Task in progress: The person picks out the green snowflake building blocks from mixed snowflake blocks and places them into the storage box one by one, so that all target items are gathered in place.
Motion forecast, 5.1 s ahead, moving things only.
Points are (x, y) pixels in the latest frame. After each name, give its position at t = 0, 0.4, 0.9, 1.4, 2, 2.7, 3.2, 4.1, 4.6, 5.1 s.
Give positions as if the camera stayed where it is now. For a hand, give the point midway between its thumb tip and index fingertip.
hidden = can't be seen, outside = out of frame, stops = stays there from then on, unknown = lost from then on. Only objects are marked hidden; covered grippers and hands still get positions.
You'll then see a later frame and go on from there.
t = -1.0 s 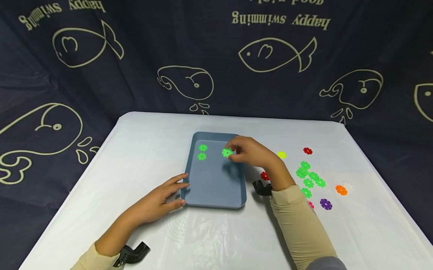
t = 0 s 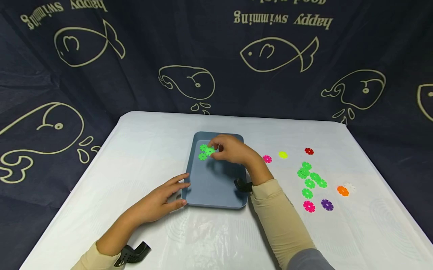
green snowflake block: (210, 151) (205, 152) (202, 159) (201, 164) stops
right hand: (210, 152) (205, 154) (201, 162) (201, 166) (201, 168) (201, 166) (202, 162) (238, 149) (286, 154) (304, 156)

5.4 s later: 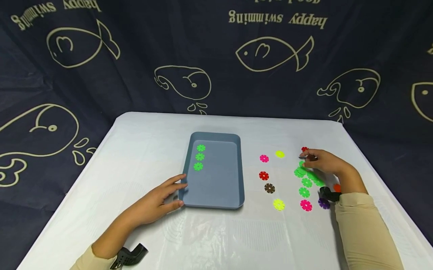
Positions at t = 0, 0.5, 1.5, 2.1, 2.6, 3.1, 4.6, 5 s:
green snowflake block: (303, 164) (304, 164) (304, 164) (303, 164) (299, 160) (290, 155) (237, 146) (223, 147)
right hand: (303, 162) (304, 166) (303, 167) (303, 166) (298, 163) (290, 157) (237, 148) (222, 150)

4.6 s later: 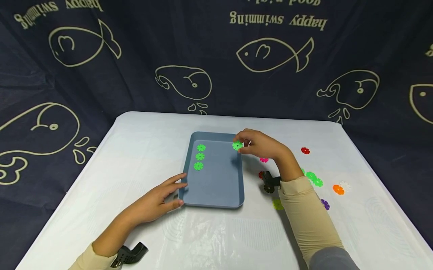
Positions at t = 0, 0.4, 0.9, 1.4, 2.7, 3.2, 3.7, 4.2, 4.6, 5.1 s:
green snowflake block: (237, 146) (224, 146) (210, 151) (200, 159) (196, 176) stops
right hand: (237, 148) (223, 150) (209, 154) (199, 162) (195, 180) (195, 179) (195, 179) (195, 176) (197, 170) (210, 169)

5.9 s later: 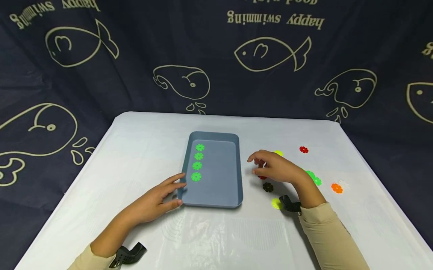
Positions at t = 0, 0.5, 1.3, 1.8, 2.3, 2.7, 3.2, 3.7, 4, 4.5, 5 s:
green snowflake block: (297, 171) (297, 171) (297, 171) (298, 171) (298, 170) (297, 166) (290, 163) (281, 163) (276, 163) (260, 161) (242, 160)
right hand: (252, 169) (282, 167) (297, 171) (297, 172) (298, 172) (296, 168) (289, 166) (280, 166) (274, 166) (259, 165) (239, 164)

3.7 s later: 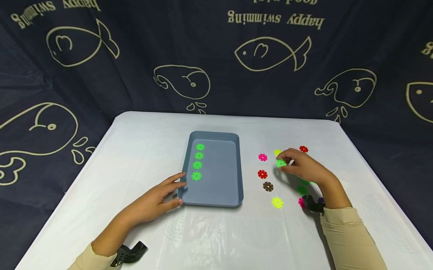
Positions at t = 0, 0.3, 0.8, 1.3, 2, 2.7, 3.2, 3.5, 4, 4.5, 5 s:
green snowflake block: (281, 163) (276, 162) (260, 160) (242, 159) (219, 165) (201, 169) (197, 171) (195, 172) (195, 180) (195, 185) (195, 187)
right hand: (280, 166) (274, 165) (259, 164) (240, 163) (218, 170) (199, 173) (195, 175) (193, 177) (194, 185) (194, 189) (194, 191)

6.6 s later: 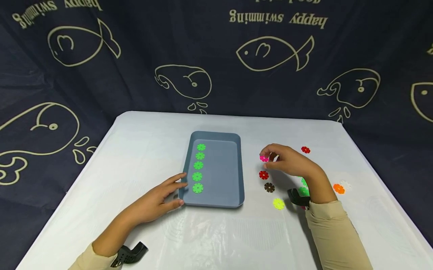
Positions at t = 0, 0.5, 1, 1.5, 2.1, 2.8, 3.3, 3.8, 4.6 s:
green snowflake block: (297, 173) (297, 173) (297, 173) (298, 172) (298, 172) (298, 168) (290, 162) (275, 153) (248, 144)
right hand: (264, 163) (297, 167) (299, 172) (298, 175) (298, 174) (298, 171) (291, 165) (275, 155) (247, 146)

